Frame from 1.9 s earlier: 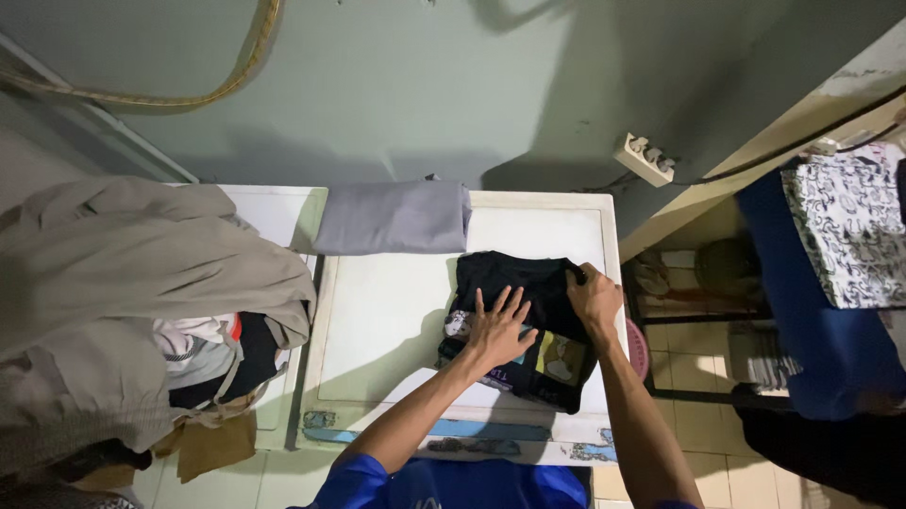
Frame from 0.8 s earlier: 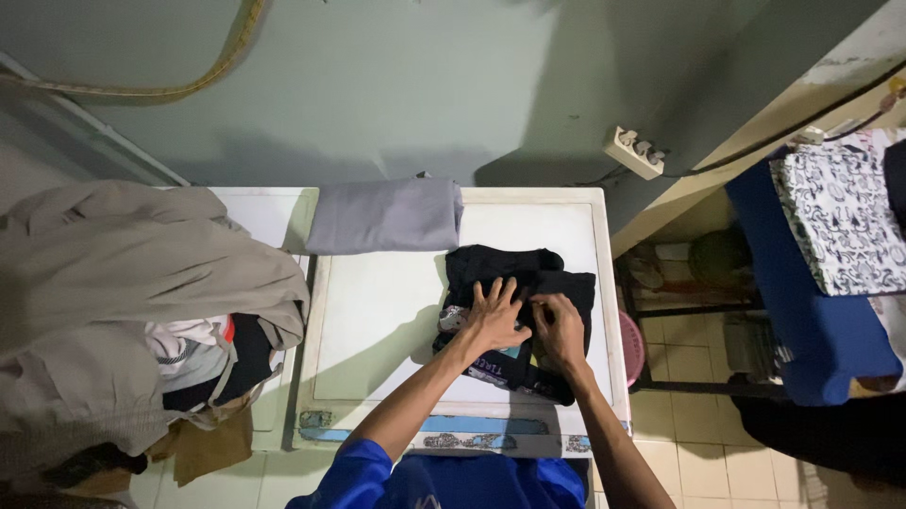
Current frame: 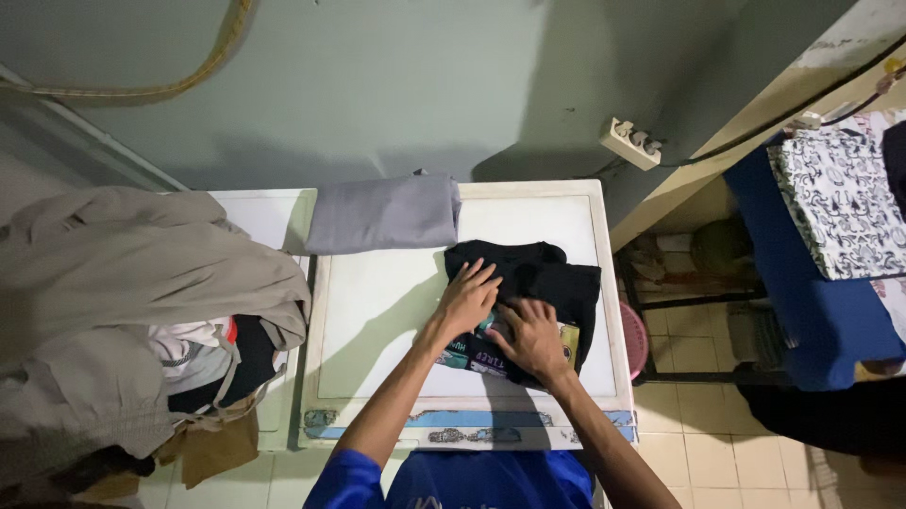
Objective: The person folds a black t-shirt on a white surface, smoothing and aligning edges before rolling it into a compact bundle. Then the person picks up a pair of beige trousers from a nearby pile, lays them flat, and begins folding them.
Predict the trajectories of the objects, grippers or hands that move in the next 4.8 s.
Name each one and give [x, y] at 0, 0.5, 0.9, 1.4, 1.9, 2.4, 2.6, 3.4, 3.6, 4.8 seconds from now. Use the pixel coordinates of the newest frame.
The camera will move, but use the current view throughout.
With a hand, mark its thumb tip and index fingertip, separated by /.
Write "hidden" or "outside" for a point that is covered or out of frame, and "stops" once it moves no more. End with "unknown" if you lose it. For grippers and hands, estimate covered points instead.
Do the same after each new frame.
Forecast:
black printed t-shirt: [521, 311] [519, 312] [519, 311] [515, 314] [512, 317] [515, 320] [516, 319] [510, 328] [511, 327] [515, 292]
left hand: [496, 290]/[499, 277] [496, 289]/[513, 272] [500, 297]/[503, 293] [496, 332]/[482, 317] [494, 335]/[480, 314] [480, 394]/[486, 338] [472, 375]/[488, 331] [462, 385]/[465, 337] [447, 383]/[460, 342] [459, 265]/[446, 255]
right hand: [489, 332]/[503, 304] [477, 339]/[479, 325] [497, 331]/[510, 314] [526, 334]/[534, 324] [526, 338]/[536, 325] [526, 355]/[540, 323] [509, 393]/[521, 337] [548, 394]/[546, 356] [546, 402]/[546, 364] [583, 265]/[588, 265]

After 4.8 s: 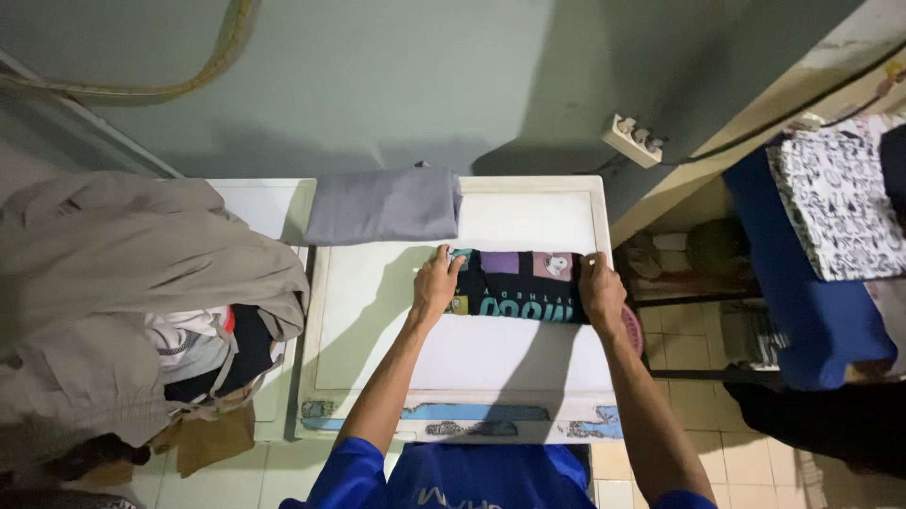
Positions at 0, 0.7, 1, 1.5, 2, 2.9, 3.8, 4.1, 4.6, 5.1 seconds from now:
black printed t-shirt: [518, 286] [511, 286] [509, 286] [508, 285] [512, 287] [505, 294] [511, 292] [509, 295] [500, 298] [499, 300]
left hand: [463, 258]/[449, 247] [449, 249]/[446, 250] [443, 248]/[440, 252] [451, 250]/[448, 243] [493, 277]/[490, 251] [485, 292]/[477, 265] [490, 282]/[488, 257] [470, 276]/[466, 252] [439, 290]/[431, 294] [443, 292]/[425, 283]
right hand: [587, 260]/[592, 260] [546, 255]/[548, 251] [526, 256]/[529, 261] [524, 260]/[533, 248] [562, 274]/[580, 254] [581, 267]/[585, 271] [588, 279]/[592, 284] [580, 282]/[585, 287] [570, 285]/[576, 293] [562, 289]/[573, 289]

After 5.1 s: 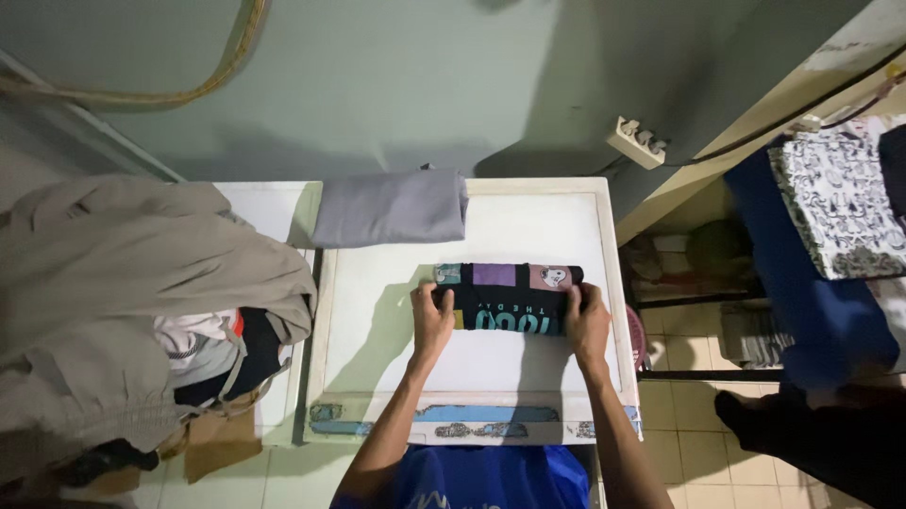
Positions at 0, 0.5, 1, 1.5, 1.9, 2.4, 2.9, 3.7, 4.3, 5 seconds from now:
black printed t-shirt: [508, 298] [511, 302] [510, 306] [511, 304] [510, 309] [511, 305] [509, 305] [511, 307] [529, 312] [521, 326]
left hand: [453, 291]/[435, 283] [453, 299]/[439, 282] [447, 298]/[441, 291] [461, 319]/[450, 295] [455, 321]/[455, 302] [451, 310]/[448, 292] [445, 277]/[446, 273] [454, 297]/[434, 286] [486, 307]/[453, 287] [471, 329]/[440, 306]
right hand: [571, 286]/[582, 286] [557, 305]/[584, 297] [562, 304]/[580, 300] [552, 322]/[573, 301] [550, 323]/[559, 318] [553, 320]/[570, 301] [537, 304]/[547, 281] [559, 310]/[588, 305] [580, 317]/[599, 313] [577, 327]/[582, 318]

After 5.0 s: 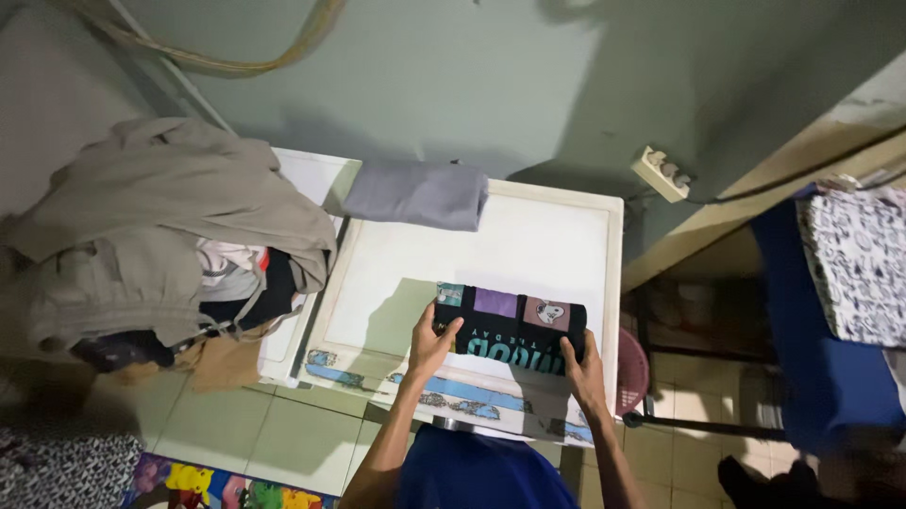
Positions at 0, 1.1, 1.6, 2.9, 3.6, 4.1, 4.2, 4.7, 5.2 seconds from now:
black printed t-shirt: [508, 327] [357, 190] [347, 151] [348, 150] [354, 168] [350, 183] stops
left hand: [460, 320]/[436, 294] [364, 214]/[349, 198] [350, 184]/[342, 176] [387, 190]/[384, 172] [380, 199]/[365, 174] [368, 298]/[376, 290] [369, 311]/[377, 302] [359, 332]/[367, 318] [323, 322]/[328, 307]
right hand: [563, 338]/[570, 331] [463, 236]/[474, 233] [460, 199]/[477, 190] [414, 201]/[429, 178] [444, 230]/[465, 211] [456, 295]/[458, 283] [457, 303]/[455, 296] [437, 324]/[430, 320] [418, 313]/[409, 309]

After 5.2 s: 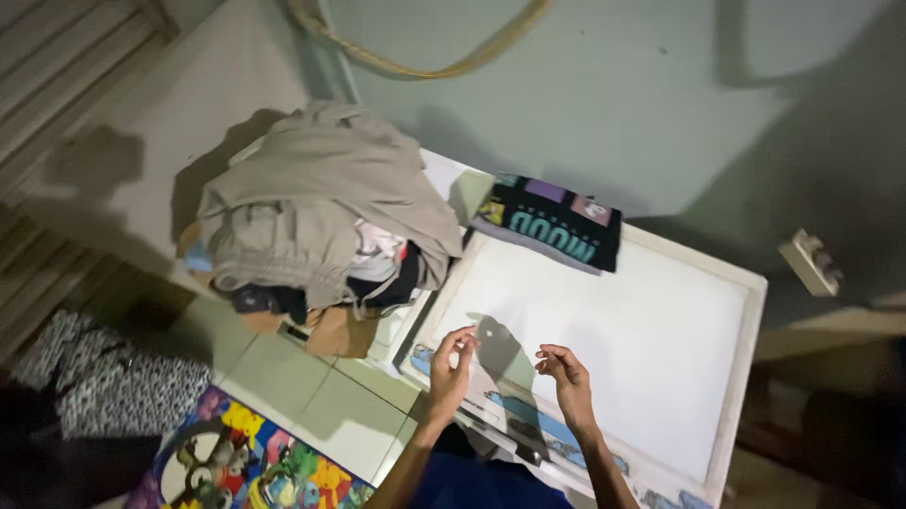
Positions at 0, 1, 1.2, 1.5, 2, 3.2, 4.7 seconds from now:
beige trousers: [323, 201] [315, 195] [317, 198] [314, 209] [352, 234] [571, 348] [598, 333]
left hand: [471, 342]/[475, 328] [332, 215]/[315, 194] [332, 218]/[329, 216] [360, 239]/[359, 234] [439, 284]/[445, 277] [608, 391]/[638, 363] [622, 374]/[623, 326]
right hand: [551, 356]/[541, 349] [380, 224]/[384, 192] [378, 216]/[380, 206] [415, 243]/[417, 243] [457, 298]/[453, 291] [660, 387]/[643, 375] [631, 365]/[664, 335]

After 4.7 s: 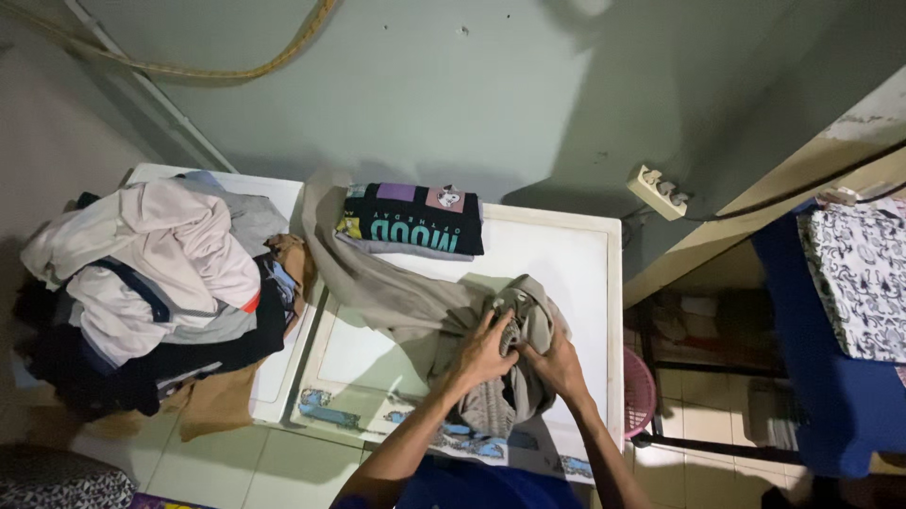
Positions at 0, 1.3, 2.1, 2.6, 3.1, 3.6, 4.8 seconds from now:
beige trousers: [478, 325] [491, 329] [492, 323] [496, 335] [515, 335] [527, 340] [512, 335]
left hand: [516, 355]/[508, 308] [500, 333]/[490, 323] [503, 345]/[485, 311] [501, 357]/[492, 335] [491, 343]/[490, 331] [487, 308]/[487, 290] [461, 309]/[441, 266]
right hand: [520, 345]/[544, 306] [532, 351]/[565, 320] [538, 309]/[558, 301] [473, 310]/[469, 277] [536, 285]/[547, 281] [576, 317]/[591, 291] [516, 335]/[523, 302]

